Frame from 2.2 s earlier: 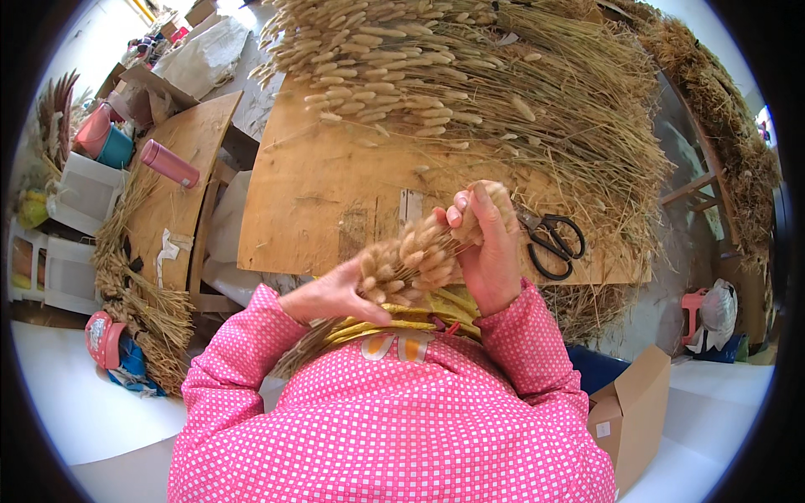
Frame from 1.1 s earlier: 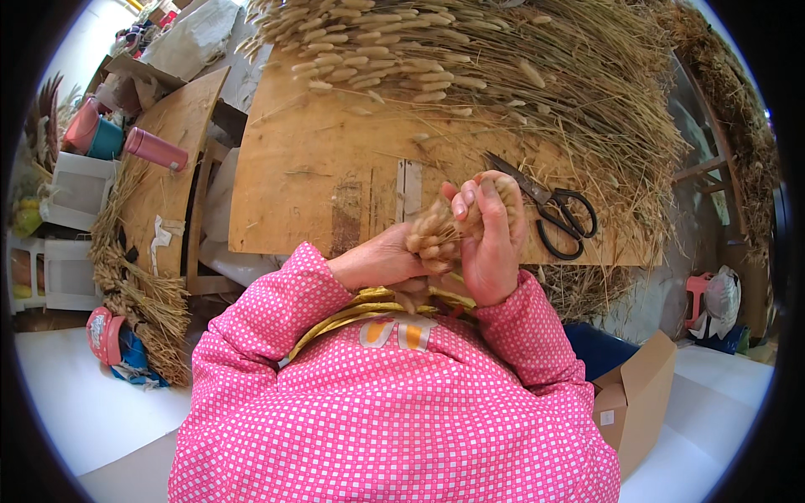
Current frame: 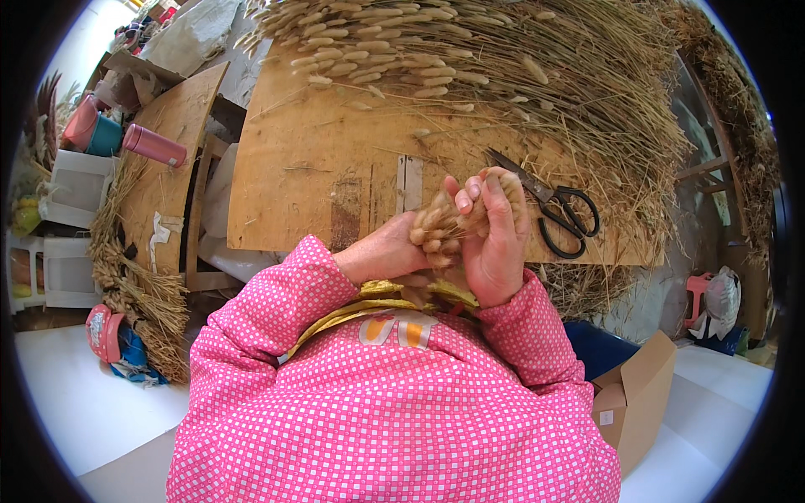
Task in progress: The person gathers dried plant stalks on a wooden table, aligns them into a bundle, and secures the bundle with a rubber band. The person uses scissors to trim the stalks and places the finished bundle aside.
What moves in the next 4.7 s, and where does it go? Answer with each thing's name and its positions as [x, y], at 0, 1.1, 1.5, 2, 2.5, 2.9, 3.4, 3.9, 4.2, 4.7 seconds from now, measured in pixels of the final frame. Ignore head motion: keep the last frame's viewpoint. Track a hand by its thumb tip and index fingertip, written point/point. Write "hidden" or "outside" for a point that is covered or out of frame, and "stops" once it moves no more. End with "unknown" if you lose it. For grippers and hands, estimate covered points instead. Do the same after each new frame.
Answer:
bundle of dried bunny tail grass: [436, 241] [435, 245] [394, 251] [355, 262] [322, 246] [337, 251] [341, 258] [338, 260] [337, 263] [336, 267]
left hand: [449, 262]/[455, 238] [450, 261]/[458, 239] [377, 246]/[378, 187] [347, 279]/[344, 269] [314, 260]/[310, 237] [323, 265]/[319, 248] [332, 275]/[326, 260] [330, 276]/[327, 265] stops
right hand: [491, 183]/[484, 176] [477, 189]/[472, 183] [505, 177]/[498, 163] [563, 188]/[533, 147] [532, 211]/[524, 204] [458, 202]/[455, 195] [446, 207]/[440, 206] [416, 233]/[406, 230] [412, 241]/[403, 245] [409, 245]/[401, 242]

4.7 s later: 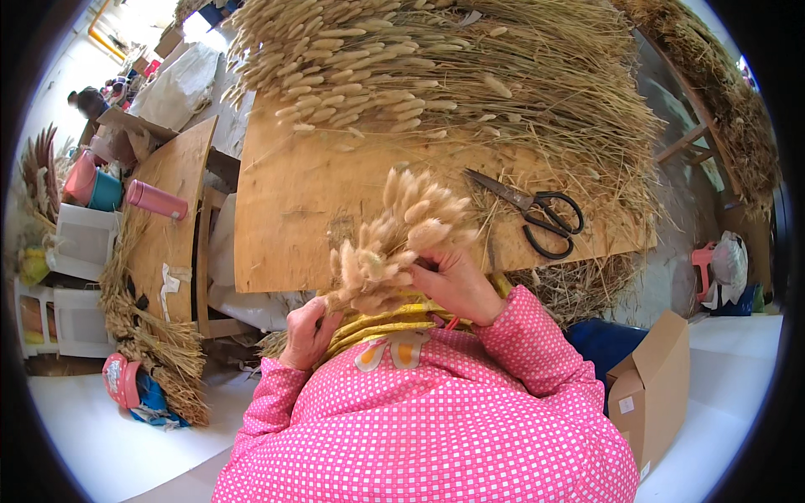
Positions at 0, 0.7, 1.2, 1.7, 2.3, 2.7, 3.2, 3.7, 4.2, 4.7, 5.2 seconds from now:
bundle of dried bunny tail grass: [340, 299] [293, 247] [288, 244] [301, 259] [310, 256] [313, 263] [318, 265] [319, 263] [320, 270] [281, 239] [86, 290]
left hand: [340, 311]/[337, 299] [296, 262]/[305, 259] [291, 261]/[281, 248] [312, 268]/[301, 254] [318, 270]/[307, 258] [323, 276]/[309, 261] [327, 277]/[314, 265] [329, 275]/[316, 263] [330, 282]/[318, 268] [288, 253]/[278, 245] unknown
right hand: [403, 270]/[396, 268] [428, 222]/[420, 220] [427, 194]/[418, 172] [412, 196]/[404, 179] [404, 231]/[397, 213] [397, 234]/[384, 218] [403, 233]/[398, 227] [390, 241]/[388, 233] [372, 261]/[371, 248] [401, 228]/[395, 220] [264, 346]/[225, 237]

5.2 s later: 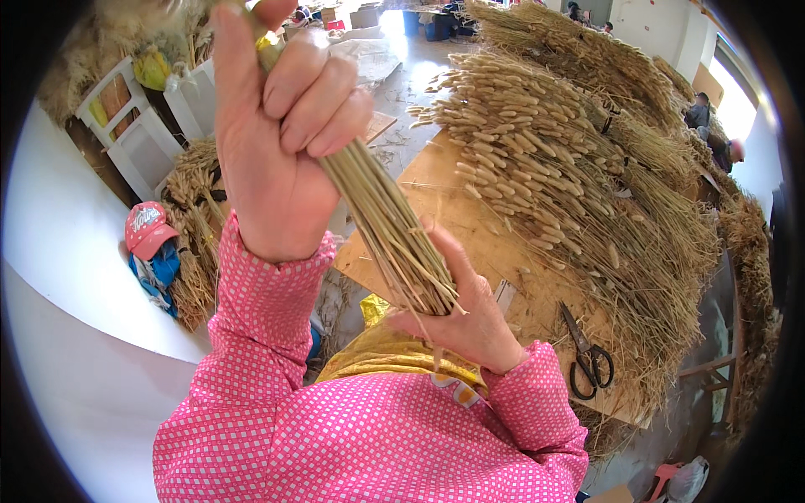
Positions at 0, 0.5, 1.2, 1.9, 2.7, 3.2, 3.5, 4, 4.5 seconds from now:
bundle of dried bunny tail grass: [340, 157] [436, 237] [452, 329] [461, 319] [469, 318] [469, 320] [466, 322] [474, 326] [472, 325]
left hand: [215, 26]/outside [400, 297]/[405, 257] [466, 347]/[458, 351] [459, 319]/[453, 351] [462, 331]/[466, 341] [453, 319]/[466, 333] [453, 318]/[464, 331] [460, 327]/[460, 341] [462, 335]/[460, 339]
right hand: [391, 324]/[423, 229] [527, 273]/[526, 267] [519, 340]/[516, 308] [526, 327]/[531, 320] [476, 321]/[467, 319] [487, 318]/[476, 318] [490, 325]/[477, 322] [535, 309]/[529, 302] [606, 310]/[593, 296]

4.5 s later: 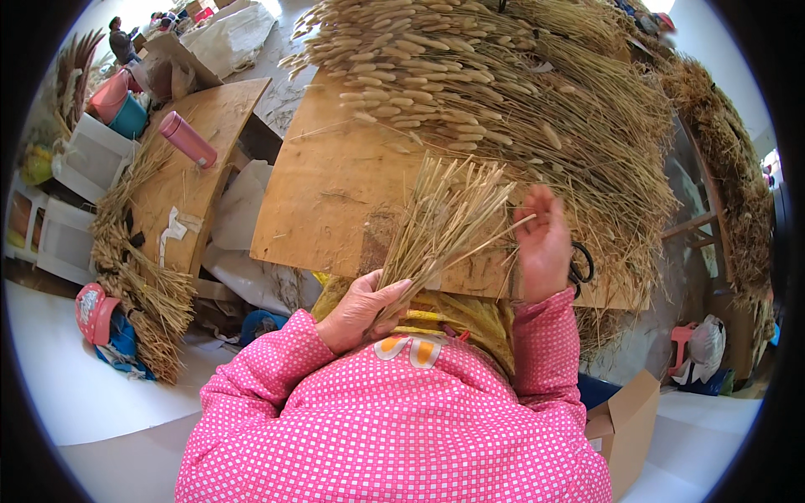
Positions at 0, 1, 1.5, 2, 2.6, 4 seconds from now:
bundle of dried bunny tail grass: [413, 264] [405, 275] [407, 259] [408, 263] [414, 272] [426, 282]
left hand: [405, 279]/[406, 283] [393, 272]/[397, 268] [396, 269]/[404, 266] [392, 267]/[407, 267] [408, 284]/[415, 272] [413, 291]/[420, 272]
right hand: [561, 199]/[542, 188] [509, 222]/[509, 222] [431, 242]/[438, 231] [558, 192]/[556, 189] [433, 253]/[436, 236] [475, 205]/[471, 196]

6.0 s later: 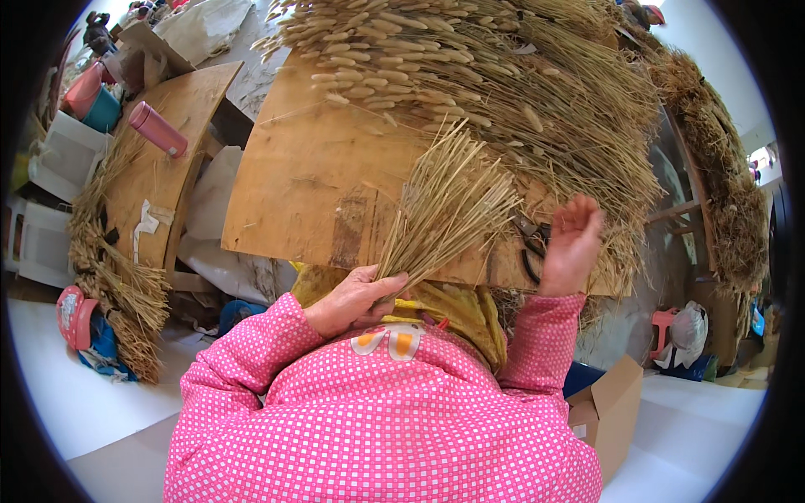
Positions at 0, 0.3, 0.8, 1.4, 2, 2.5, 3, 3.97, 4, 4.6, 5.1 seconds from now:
bundle of dried bunny tail grass: [413, 251] [412, 249] [408, 240] [411, 240] [421, 248] [386, 216] [402, 242] [410, 232] [409, 231] [424, 231] [428, 228]
left hand: [404, 275]/[405, 298] [407, 273]/[409, 283] [381, 266]/[390, 281] [387, 260]/[393, 285] [397, 279]/[403, 292] [366, 258]/[362, 195] [391, 280]/[401, 292] [391, 250]/[399, 292] [389, 250]/[398, 291] [416, 257]/[411, 276] [426, 258]/[419, 274]
right hand: [596, 203]/[580, 192] [440, 254]/[453, 232] [562, 213]/[567, 208] [439, 216]/[433, 204] [597, 214]/[595, 202] [411, 237]/[403, 228] [416, 260]/[401, 245] [511, 183]/[513, 178] [522, 179]/[523, 174] [470, 201]/[478, 201] [463, 212]/[474, 202]

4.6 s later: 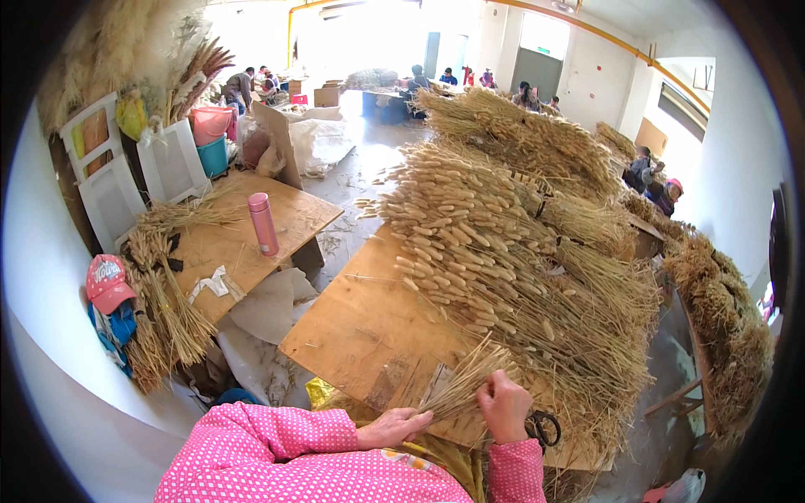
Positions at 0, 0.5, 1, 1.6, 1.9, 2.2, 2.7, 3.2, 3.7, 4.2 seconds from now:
bundle of dried bunny tail grass: [443, 400] [447, 398] [443, 391] [445, 394] [433, 380] [440, 390] [442, 386] [450, 400] [452, 408] [423, 388]
left hand: [432, 416]/[420, 431] [439, 419]/[428, 431] [430, 410]/[420, 427] [431, 410]/[425, 432] [419, 394]/[422, 417] [432, 416]/[435, 423] [427, 404]/[427, 418] [437, 420]/[437, 424] [437, 428]/[436, 432] [415, 404]/[413, 423]
right hand: [485, 385]/[491, 386] [478, 392]/[487, 386] [555, 375]/[556, 374] [513, 373]/[513, 370] [519, 388]/[523, 377] [435, 406]/[430, 403] [445, 405]/[442, 395] [465, 414]/[476, 386] [524, 371]/[516, 365] [576, 376]/[570, 366]

